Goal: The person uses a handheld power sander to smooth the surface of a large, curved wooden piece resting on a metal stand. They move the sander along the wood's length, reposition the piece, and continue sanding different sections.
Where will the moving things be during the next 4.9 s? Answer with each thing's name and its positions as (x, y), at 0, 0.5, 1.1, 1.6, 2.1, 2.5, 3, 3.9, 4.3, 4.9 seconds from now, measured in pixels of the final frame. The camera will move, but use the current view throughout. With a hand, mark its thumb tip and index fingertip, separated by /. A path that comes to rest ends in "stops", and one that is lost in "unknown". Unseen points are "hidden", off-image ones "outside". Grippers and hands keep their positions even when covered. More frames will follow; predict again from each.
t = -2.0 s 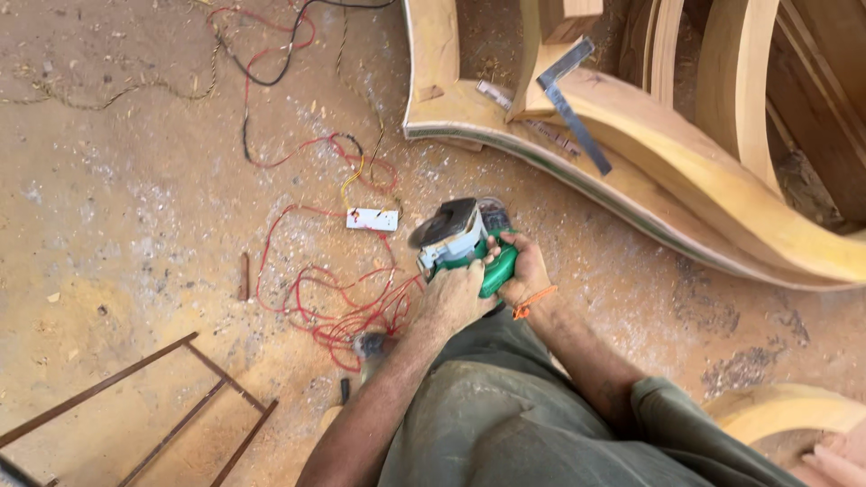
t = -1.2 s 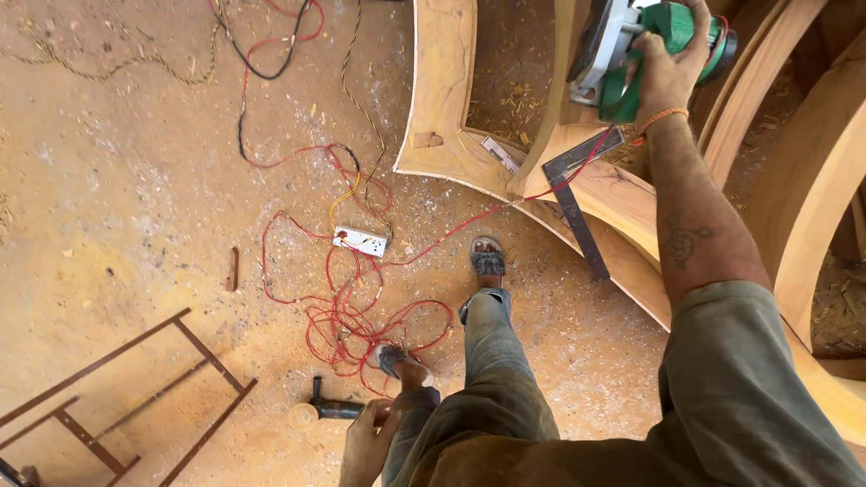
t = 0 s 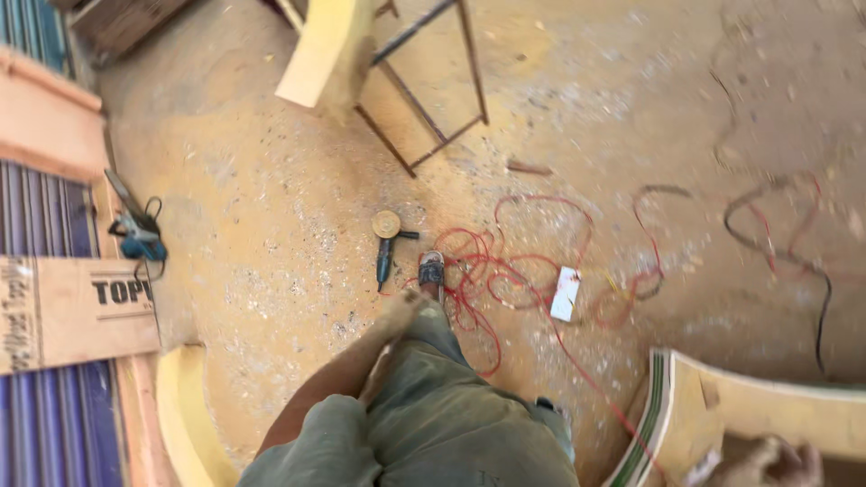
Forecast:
large curved wooden piece: (329, 47) (329, 47) outside outside outside outside outside outside outside outside
left hand: (426, 296)/(419, 294) (284, 143)/(303, 152) (379, 30)/(374, 45) outside/(392, 20) outside/(372, 19) outside/(360, 17) outside/(358, 0) outside outside outside
right hand: (753, 427)/(784, 432) (426, 135)/(435, 124) (440, 82)/(429, 95) (445, 40)/(430, 54) (442, 39)/(430, 63) (425, 6)/(430, 27) outside outside/(389, 2) outside outside

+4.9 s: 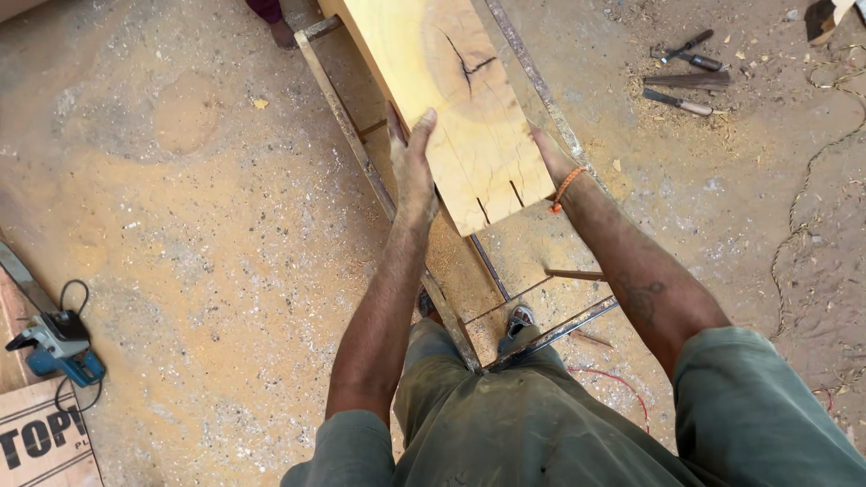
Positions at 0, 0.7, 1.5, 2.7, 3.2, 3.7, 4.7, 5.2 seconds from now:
green handheld power saw with red cord: hidden hidden hidden hidden outside outside outside (830, 363)
large curved wooden piece: (447, 88) (430, 79) (505, 168) hidden hidden hidden hidden hidden
left hand: (431, 116)/(387, 115) (409, 88)/(369, 86) (423, 126)/(429, 109) outside outside outside outside (787, 434)/(744, 376)
right hand: (525, 127)/(497, 135) (500, 104)/(480, 107) outside outside outside unknown

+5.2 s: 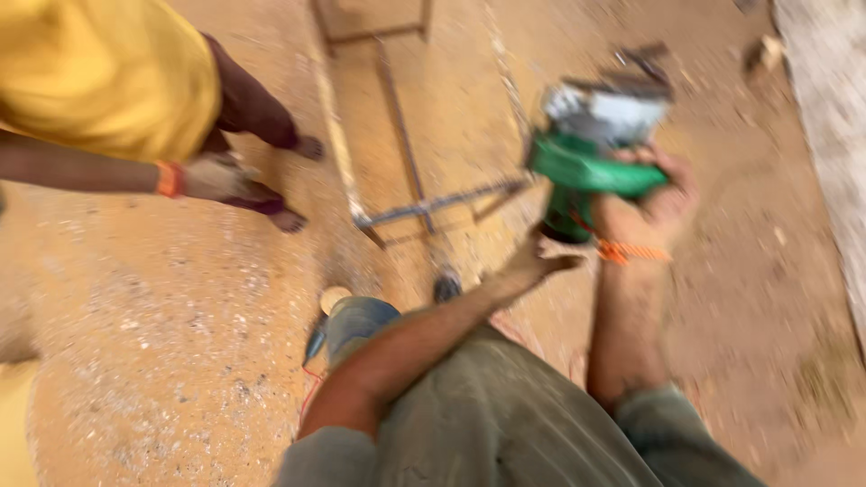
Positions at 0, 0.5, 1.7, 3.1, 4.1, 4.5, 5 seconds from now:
green handheld power saw with red cord: (595, 156) (585, 91) outside outside outside outside outside
left hand: (586, 278)/(570, 239) (522, 257)/(541, 248) outside outside stops
right hand: (666, 163)/(664, 161) (623, 61)/(627, 53) outside outside outside outside outside

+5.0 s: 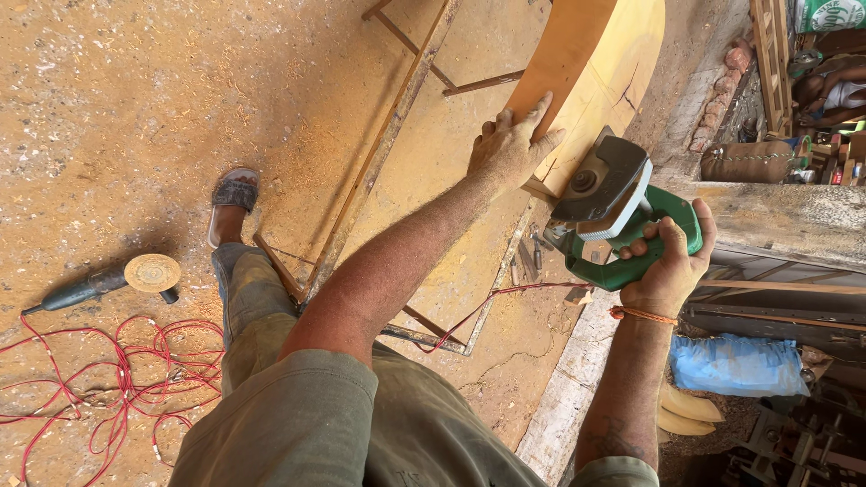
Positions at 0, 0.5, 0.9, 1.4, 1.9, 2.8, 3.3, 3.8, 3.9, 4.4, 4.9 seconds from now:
green handheld power saw with red cord: (616, 208) (620, 202) (626, 192) (633, 181) (636, 174) (636, 186) (590, 282) (589, 260) (592, 256) (602, 234) (622, 204)
large curved wooden piece: (591, 81) (591, 76) (590, 71) (594, 63) (596, 63) stops
left hand: (562, 139)/(544, 94) (562, 138)/(544, 94) (562, 139)/(544, 94) (562, 139)/(544, 94) (561, 138)/(543, 93) (618, 265)/(614, 231) (574, 358)/(573, 312) (572, 340)/(572, 297) (574, 336)/(576, 291) (579, 318)/(584, 269) (600, 288)/(604, 237)
right hand: (667, 222)/(702, 203) (673, 212)/(709, 193) (679, 203)/(714, 184) (688, 190)/(722, 171) (690, 182)/(723, 163) (680, 195)/(712, 177) (631, 298)/(658, 275) (631, 273)/(660, 254) (633, 269)/(661, 250) (646, 249)/(677, 230) (666, 214)/(698, 198)

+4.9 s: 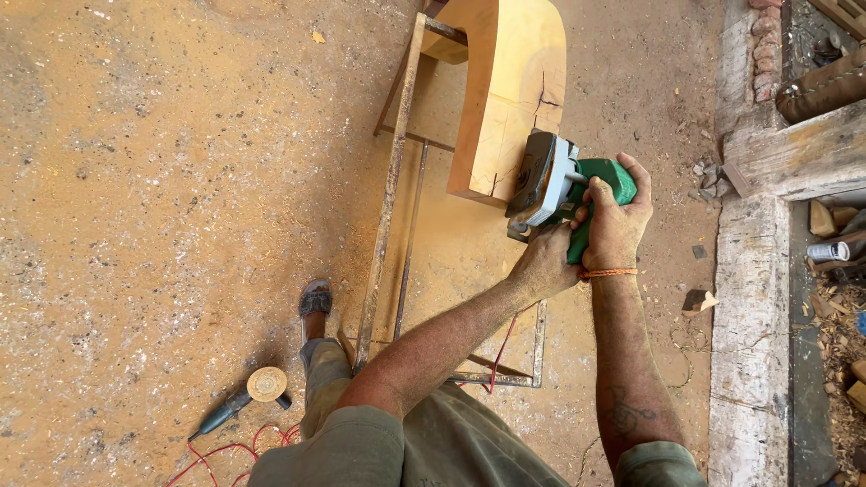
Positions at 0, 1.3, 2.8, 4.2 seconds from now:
green handheld power saw with red cord: (564, 189) (555, 238) (562, 177) (543, 239)
left hand: (591, 271)/(576, 223) (579, 322)/(570, 273) (591, 254)/(576, 214) (576, 319)/(563, 276)
right hand: (593, 182)/(618, 156) (581, 237)/(607, 208) (590, 166)/(615, 141) (570, 236)/(594, 207)

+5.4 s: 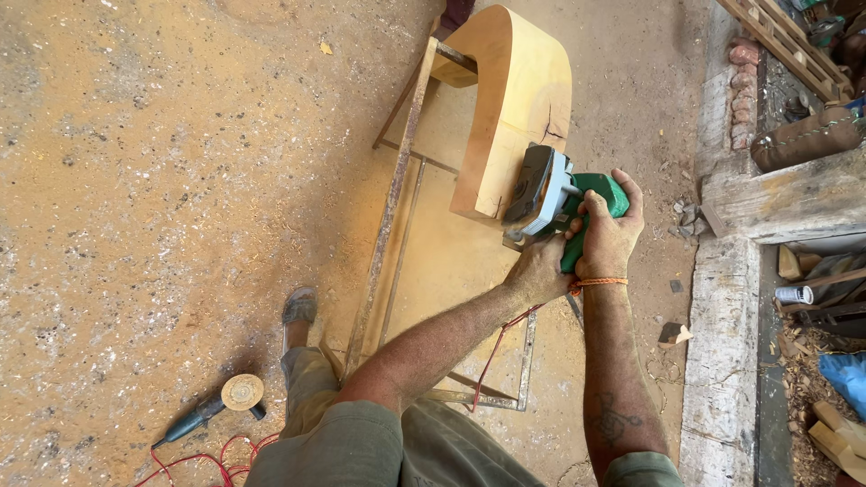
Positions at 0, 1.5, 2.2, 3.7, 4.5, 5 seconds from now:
green handheld power saw with red cord: (558, 200) (540, 260) (552, 213) (539, 264) (541, 230) (550, 192)
left hand: (585, 279)/(571, 238) (570, 344)/(556, 305) (576, 295)/(563, 250) (567, 343)/(554, 304) (568, 314)/(555, 273) (579, 274)/(566, 233)
right hand: (589, 195)/(614, 172) (567, 264)/(592, 236) (579, 212)/(604, 187) (567, 266)/(591, 238) (569, 232)/(595, 206) (581, 190)/(606, 163)

